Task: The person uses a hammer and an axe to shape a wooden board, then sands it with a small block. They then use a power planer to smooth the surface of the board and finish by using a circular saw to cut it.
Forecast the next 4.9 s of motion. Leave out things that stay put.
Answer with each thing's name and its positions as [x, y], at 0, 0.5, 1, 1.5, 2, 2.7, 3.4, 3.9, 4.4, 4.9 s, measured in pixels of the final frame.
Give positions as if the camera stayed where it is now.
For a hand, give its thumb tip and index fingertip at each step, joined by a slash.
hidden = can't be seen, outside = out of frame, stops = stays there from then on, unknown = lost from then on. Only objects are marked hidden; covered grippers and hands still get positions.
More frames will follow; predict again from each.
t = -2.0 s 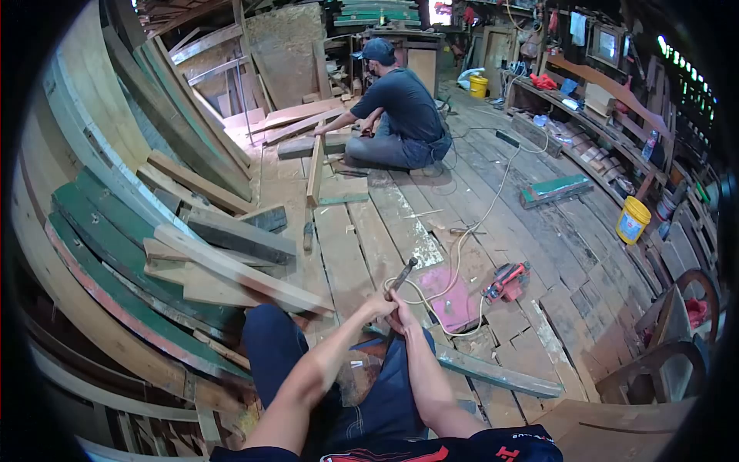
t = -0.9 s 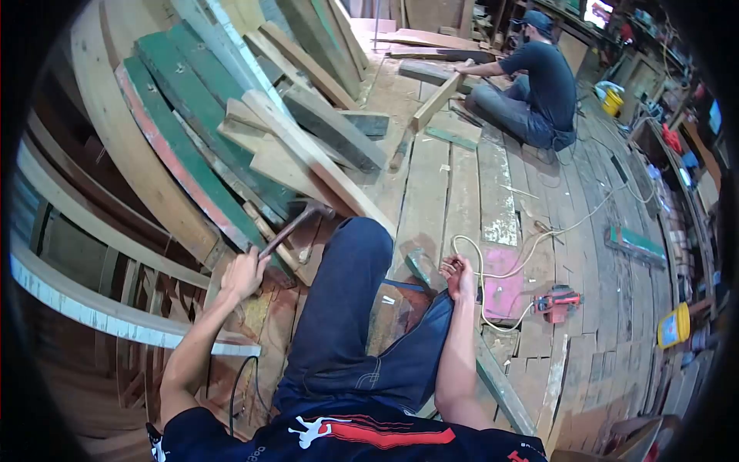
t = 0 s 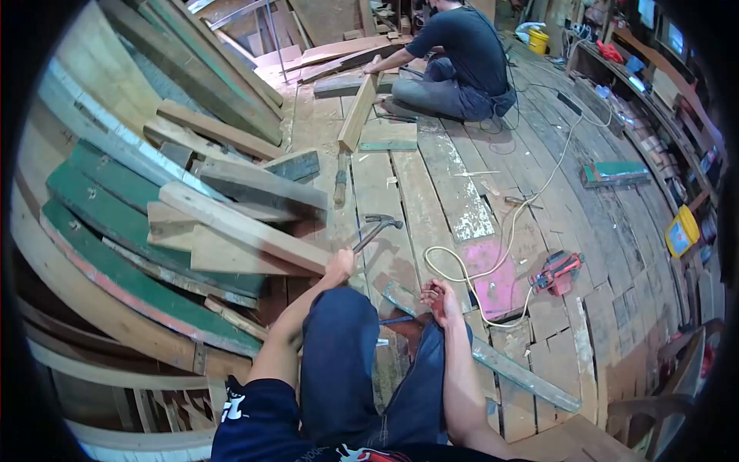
claw hammer: [363, 243] [372, 232] [382, 241] [386, 246] [385, 243] [441, 266] [562, 367] [575, 375] [536, 419] [519, 412]
left hand: [359, 253]/[348, 254] [365, 245]/[357, 243] [376, 257]/[374, 243] [381, 268]/[376, 262] [384, 271]/[375, 268] [417, 279]/[418, 283] [383, 281]/[385, 280] [376, 290]/[379, 285] [396, 314]/[416, 290] [401, 311]/[418, 293]
right hand: [436, 280]/[428, 284] [433, 279]/[429, 281] [432, 279]/[427, 283] [432, 279]/[427, 283] [430, 281]/[425, 285] [431, 257]/[421, 258] [565, 362]/[558, 362] [579, 370]/[574, 371] [538, 408]/[529, 422] [519, 405]/[510, 415]

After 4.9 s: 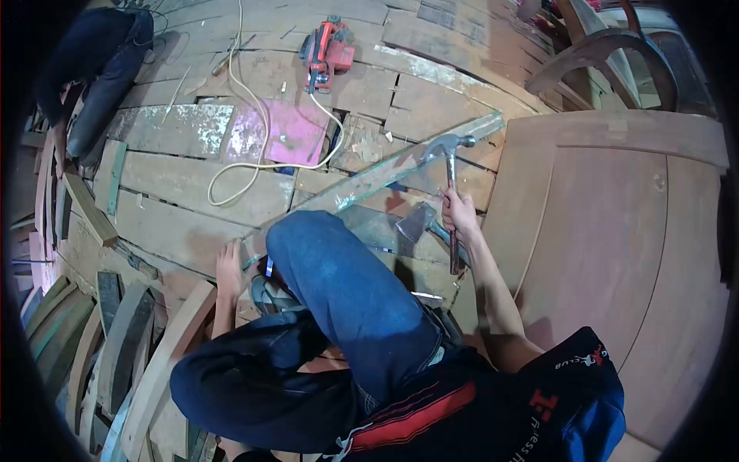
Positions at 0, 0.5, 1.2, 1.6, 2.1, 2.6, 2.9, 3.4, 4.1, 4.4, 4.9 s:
claw hammer: [451, 196] [400, 202] [427, 219] [428, 216] [427, 212] [426, 214] [423, 215] [408, 220] [374, 262] stops
left hand: [253, 267]/[239, 239] [253, 266]/[240, 234] [310, 213]/[306, 186] [358, 234]/[351, 190] [357, 237]/[357, 197] [360, 232]/[351, 192] [357, 226]/[346, 192] [297, 177]/[287, 169] [242, 217]/[239, 201] [227, 255]/[221, 238] [222, 238]/[226, 244]
right hand: [443, 188]/[448, 206] [395, 211]/[406, 226] [416, 225]/[414, 237] [417, 218]/[412, 223] [417, 215]/[413, 221] [417, 218]/[413, 224] [416, 221]/[411, 226] [407, 236]/[415, 242] [380, 277]/[387, 268] [443, 251]/[455, 237] [442, 255]/[445, 253]

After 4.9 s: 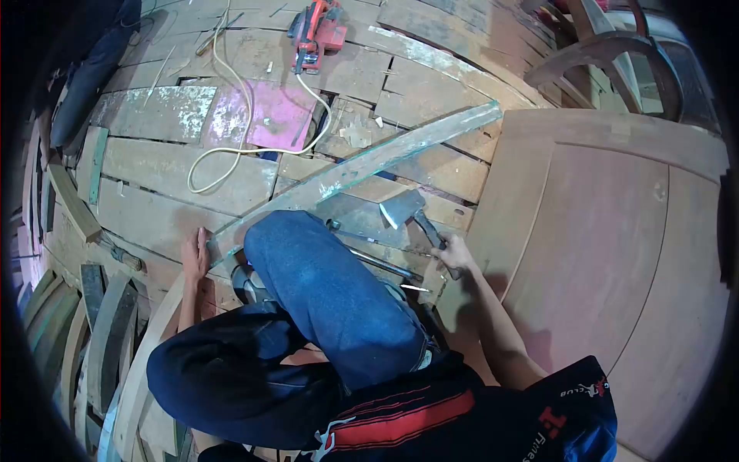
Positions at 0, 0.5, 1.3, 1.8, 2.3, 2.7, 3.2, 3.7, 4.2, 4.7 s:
small axe: [420, 219] [429, 225] [302, 247] [335, 217] [326, 225] [329, 223] [334, 222] [369, 198] [374, 198] [380, 196]
right hand: [431, 249]/[434, 246] [436, 266]/[439, 270] [330, 275]/[344, 264] [356, 253]/[368, 254] [343, 261]/[356, 262] [348, 258]/[358, 255] [351, 260]/[355, 261] [385, 228]/[388, 236] [389, 217]/[395, 237] [393, 214]/[401, 233]

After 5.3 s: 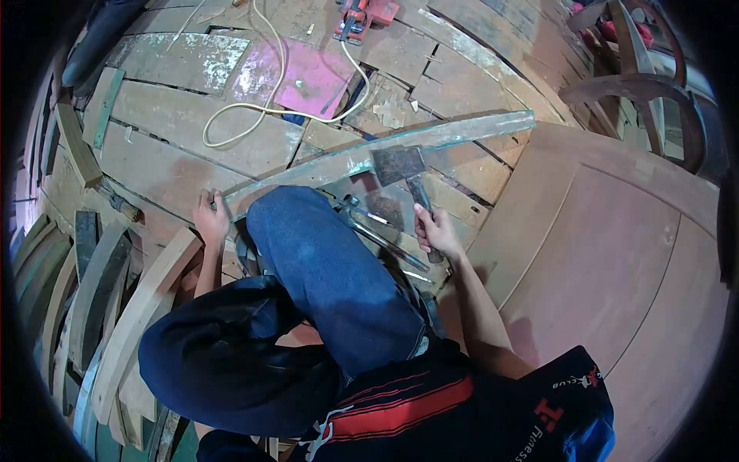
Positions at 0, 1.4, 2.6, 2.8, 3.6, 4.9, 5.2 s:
small axe: [413, 185] [480, 162] [449, 169] [449, 167] [409, 178] [420, 184] [420, 184]
curved board with worn green paint: [372, 155] [396, 144] [375, 154] stops
right hand: [416, 205]/[420, 225] [488, 190]/[498, 192] [444, 192]/[442, 193] [445, 186]/[446, 193] [404, 188]/[418, 196] [411, 164]/[413, 175] [407, 171]/[412, 171]

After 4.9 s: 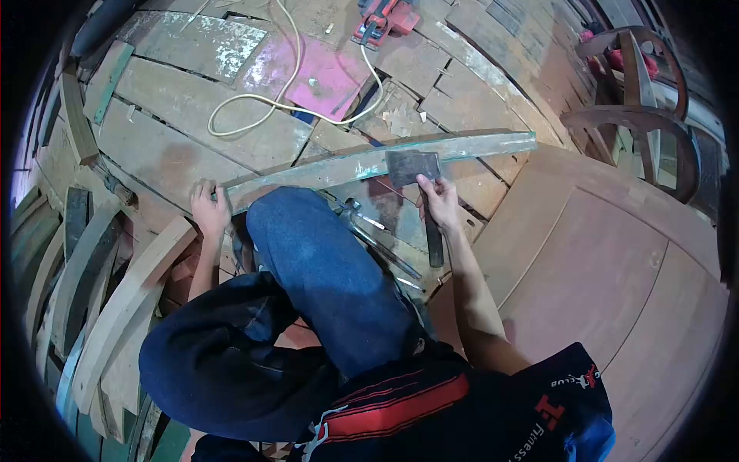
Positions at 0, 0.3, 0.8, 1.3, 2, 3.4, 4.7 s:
small axe: [425, 194] [426, 194] [410, 198] [408, 197] [425, 194] [384, 194] [316, 197]
curved board with worn green paint: [375, 162] [377, 162] [377, 162] [374, 162] [377, 161] [375, 160] [355, 168]
left hand: [218, 184]/[213, 182] [219, 184]/[213, 181] [220, 184]/[214, 181] [219, 185]/[214, 180] [218, 184]/[212, 181] [220, 184]/[214, 183] [199, 184]/[209, 186]
right hand: [418, 174]/[418, 185] [414, 181]/[418, 181] [396, 168]/[401, 175] [392, 170]/[399, 176] [411, 168]/[416, 175] [367, 166]/[375, 172] [288, 175]/[304, 173]

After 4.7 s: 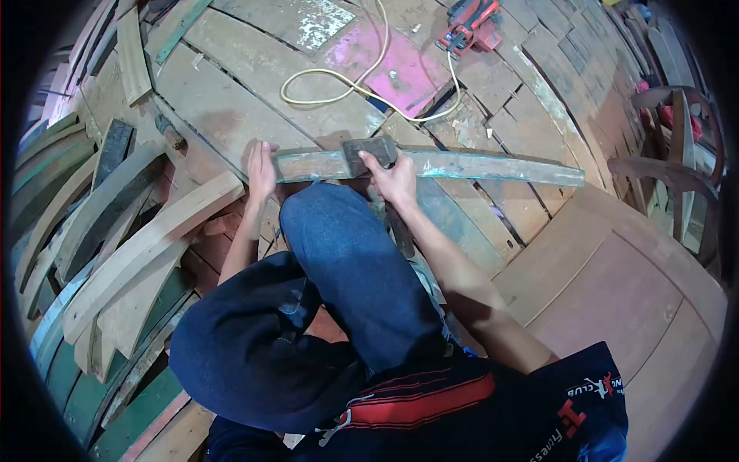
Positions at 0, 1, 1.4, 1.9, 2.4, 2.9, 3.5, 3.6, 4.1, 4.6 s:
small axe: [383, 182] [322, 172] [334, 176] [327, 170] [333, 187] [358, 190] [375, 190] [376, 189] [378, 181] [379, 180]
curved board with worn green paint: [427, 164] [399, 167] [388, 167] [395, 172] [385, 173] [396, 187] stops
left hand: [263, 143]/[272, 148] [266, 179]/[262, 166] [266, 179]/[264, 168] [265, 175]/[264, 166] [264, 174]/[262, 163] [197, 223]/[202, 213] [249, 177]/[239, 176] [249, 185]/[242, 181] [227, 174]/[217, 174] [221, 177]/[213, 176]
right hand: [362, 155]/[375, 157] [297, 157]/[319, 160] [310, 157]/[330, 158] [304, 151]/[320, 154] [337, 196]/[311, 157] [349, 212]/[322, 171] [362, 210]/[334, 176] [363, 209]/[333, 174] [364, 202]/[337, 167] [364, 204]/[336, 168]

